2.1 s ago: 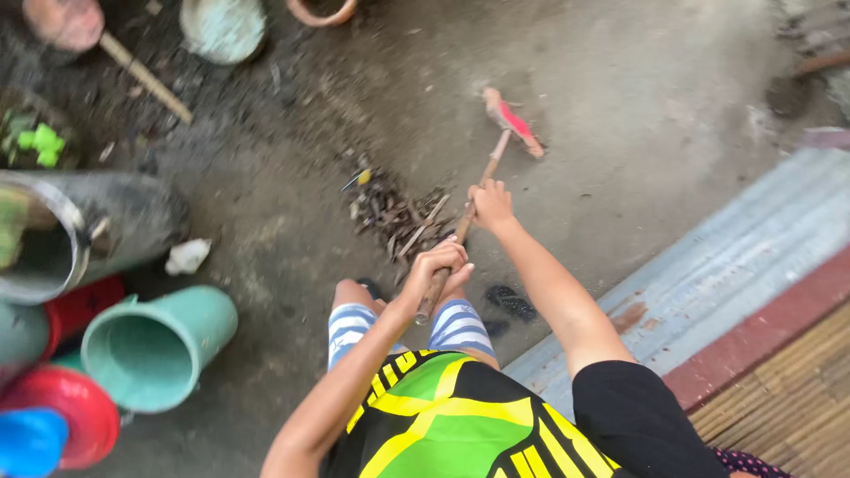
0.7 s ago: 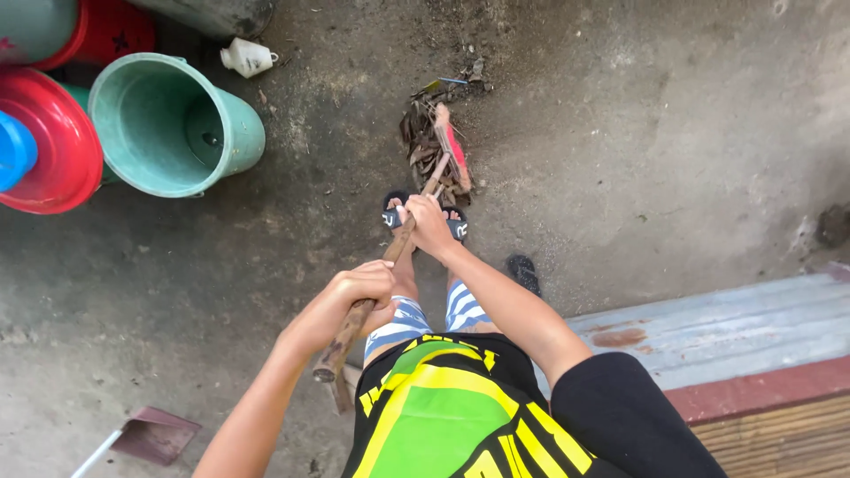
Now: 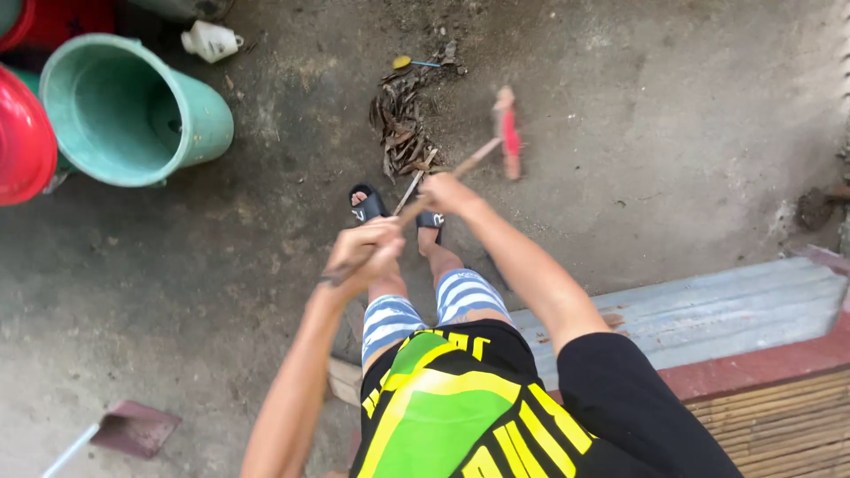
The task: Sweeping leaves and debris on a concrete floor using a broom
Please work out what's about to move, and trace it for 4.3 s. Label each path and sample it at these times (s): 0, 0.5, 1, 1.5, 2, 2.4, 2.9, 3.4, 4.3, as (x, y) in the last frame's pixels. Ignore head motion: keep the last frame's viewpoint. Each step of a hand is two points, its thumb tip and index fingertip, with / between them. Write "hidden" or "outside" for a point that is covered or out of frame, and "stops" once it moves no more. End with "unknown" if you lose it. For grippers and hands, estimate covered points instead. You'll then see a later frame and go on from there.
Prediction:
red broom with wooden handle: (445, 183) (426, 192) (460, 232) (311, 231) (563, 135) (510, 104) (519, 46) (513, 23) (386, 97)
pile of dry leaves and twigs: (402, 123) (402, 123) (402, 123) (342, 158) (384, 137) stops
left hand: (399, 241)/(394, 253) (340, 264)/(328, 284) (394, 281)/(390, 288) (196, 349)/(167, 378) (529, 195)/(526, 204) (505, 145)/(501, 163) (484, 95)/(478, 110) (492, 76)/(488, 92) (362, 199)/(362, 204)
right hand: (427, 206)/(430, 200) (393, 222)/(397, 217) (438, 247)/(446, 243) (299, 253)/(299, 251) (526, 172)/(527, 169) (454, 166)/(459, 155) (479, 108)/(481, 102) (501, 78)/(497, 72) (404, 138)/(398, 127)

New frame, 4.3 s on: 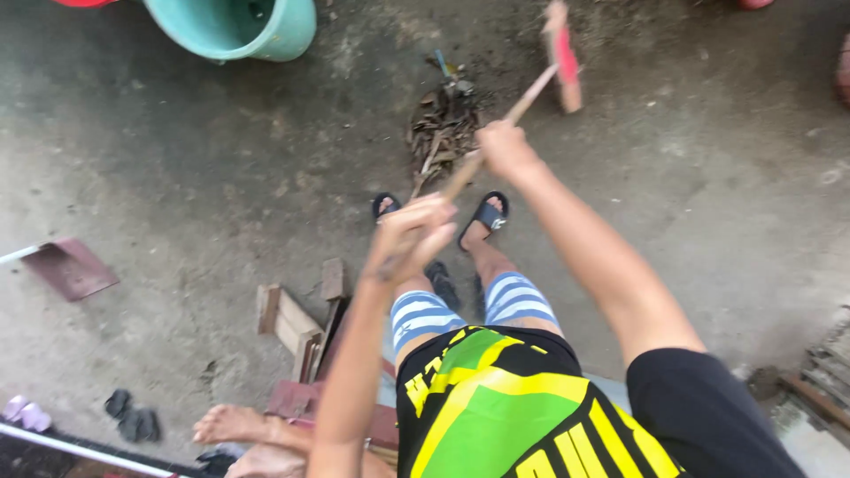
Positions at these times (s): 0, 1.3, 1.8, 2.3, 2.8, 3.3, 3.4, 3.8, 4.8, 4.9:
red broom with wooden handle: (505, 129) (385, 174) (183, 186) (46, 225) (219, 151) (81, 229) (97, 219) (294, 172) (229, 217) (285, 200)
pile of dry leaves and twigs: (442, 126) (442, 126) (183, 159) (42, 205) (80, 192) (183, 189) (204, 189) stops
left hand: (449, 226)/(445, 229) (296, 262)/(279, 269) (19, 265)/outside outside (110, 245)/(110, 258) outside outside (145, 249)/(134, 255) (50, 315)/(21, 331) (153, 280)/(147, 287)
right hand: (486, 162)/(487, 149) (409, 196)/(407, 187) (226, 198)/(237, 199) (107, 239)/(117, 245) (283, 172)/(282, 165) (148, 251)/(148, 250) (166, 239)/(164, 237) (353, 185)/(355, 180) (291, 220)/(291, 218) (337, 206)/(334, 202)

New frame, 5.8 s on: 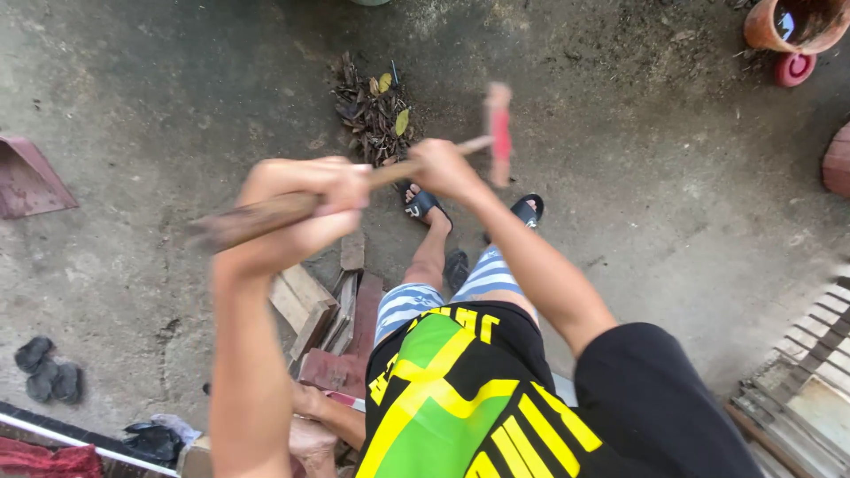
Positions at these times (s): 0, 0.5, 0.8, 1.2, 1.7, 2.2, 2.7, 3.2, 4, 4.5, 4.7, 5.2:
red broom with wooden handle: (448, 153) (447, 179) (335, 174) (408, 177) (366, 200) (299, 197) (305, 169) (268, 147) (295, 147) (79, 124) outside (62, 66)
pile of dry leaves and twigs: (375, 117) (375, 117) (326, 125) (304, 148) (304, 148) (321, 129) (301, 116) (301, 116) (301, 116) (251, 91) (218, 84) (206, 80)
left hand: (356, 210)/(316, 226) (396, 232)/(379, 237) (286, 258)/(242, 276) (338, 273)/(299, 284) (324, 295)/(296, 316) (262, 313)/(227, 338) (177, 280)/(125, 306) (138, 232)/(95, 249) (163, 250)/(159, 254) outside outside outside
right hand: (419, 175)/(420, 172) (439, 195)/(438, 186) (329, 178)/(343, 181) (402, 187)/(415, 184) (353, 207)/(365, 209) (288, 202)/(304, 207) (325, 175)/(315, 179) (295, 169)/(294, 161) (335, 168)/(333, 158) (169, 165)/(167, 157) (98, 155)/(100, 146) (180, 116)/(181, 106)

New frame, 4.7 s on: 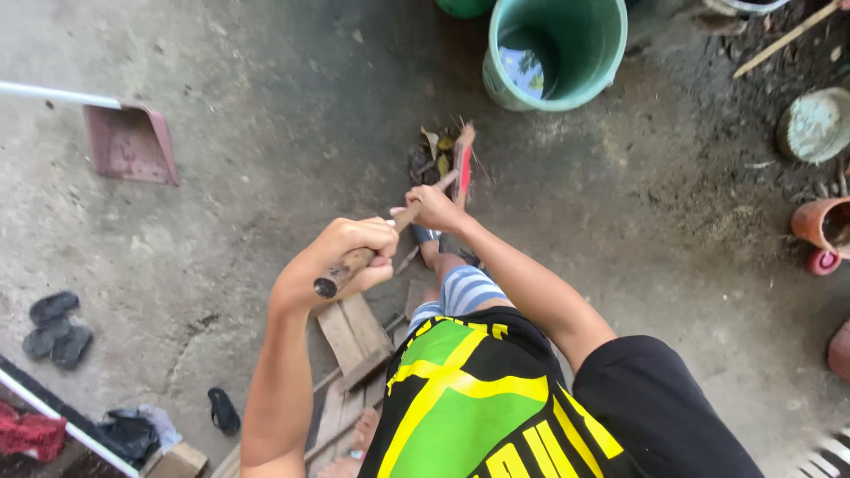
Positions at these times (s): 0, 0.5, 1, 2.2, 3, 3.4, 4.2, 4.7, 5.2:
red broom with wooden handle: (428, 197) (495, 186) (419, 165) (308, 148) (231, 123) (331, 173) (301, 198) (419, 287) (305, 214)
pile of dry leaves and twigs: (434, 159) (424, 153) (424, 153) (424, 153) (351, 154) (364, 153) stops
left hand: (401, 261)/(365, 266) (444, 216)/(419, 210) (347, 186)/(330, 175) (142, 147)/(119, 142) (61, 142)/(3, 128) (192, 191)/(170, 190) (123, 195)/(78, 189) (343, 294)/(336, 288) (166, 239)/(145, 235)
right hand: (406, 219)/(413, 213) (472, 206)/(475, 199) (405, 175)/(414, 178) (310, 168)/(318, 164) (227, 137)/(232, 135) (319, 182)/(325, 181) (287, 190)/(292, 187) (399, 269)/(406, 273) (275, 189)/(284, 195)

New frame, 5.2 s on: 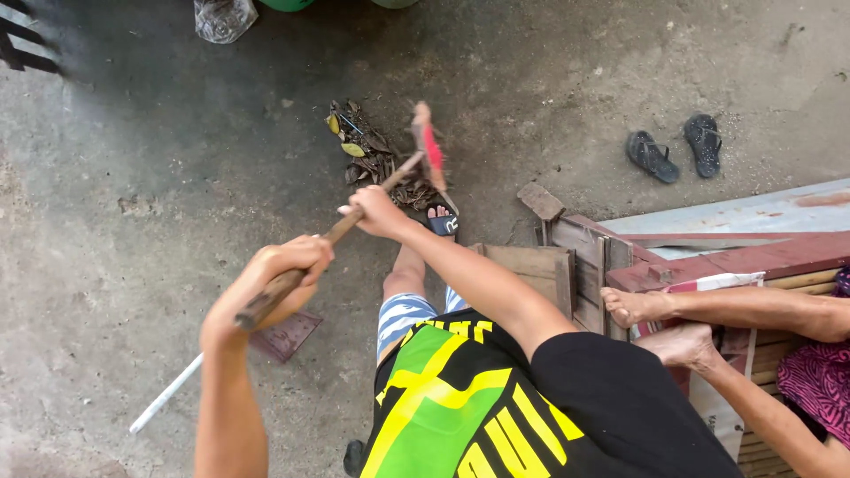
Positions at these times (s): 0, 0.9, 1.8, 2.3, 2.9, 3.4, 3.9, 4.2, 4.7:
red broom with wooden handle: (379, 193) (490, 160) (513, 179) (467, 192) (404, 201) (394, 204) (391, 216) (362, 252) (316, 274)
left hand: (314, 280)/(298, 286) (446, 231)/(433, 231) (444, 239)/(435, 238) (415, 258)/(401, 254) (349, 274)/(339, 266) (363, 222)/(383, 218) (318, 312)/(286, 266) (316, 295)/(298, 327) (250, 343)/(236, 368)
right hand: (349, 218)/(359, 215) (464, 184)/(467, 177) (495, 192)/(497, 188) (454, 203)/(459, 200) (390, 215)/(393, 214) (378, 213)/(385, 215) (370, 226)/(381, 228) (379, 237)/(379, 237) (339, 260)/(350, 260)

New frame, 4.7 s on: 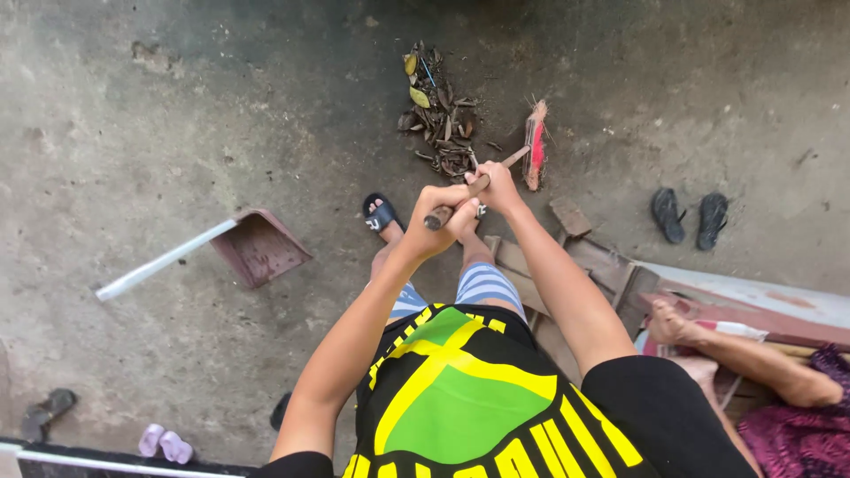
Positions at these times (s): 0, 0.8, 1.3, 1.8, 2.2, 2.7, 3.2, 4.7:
red broom with wooden handle: (494, 173) (343, 191) (473, 207) (346, 173) (411, 156) (304, 152) (327, 105) (264, 78)
pile of dry leaves and twigs: (440, 117) (378, 142) (403, 146) (378, 129) (342, 121) (333, 115) (352, 125) (332, 73)
left hand: (478, 201)/(448, 223) (237, 218)/(218, 252) (425, 232)/(405, 243) (273, 207)/(226, 239) (337, 208)/(325, 222) (198, 202)/(173, 230) (231, 177)/(223, 194) (209, 133)/(209, 178)
right hand: (467, 179)/(479, 183) (323, 182)/(339, 191) (455, 204)/(464, 208) (327, 170)/(340, 175) (402, 168)/(412, 168) (313, 160)/(318, 161) (345, 131)/(348, 121) (309, 136)/(311, 127)

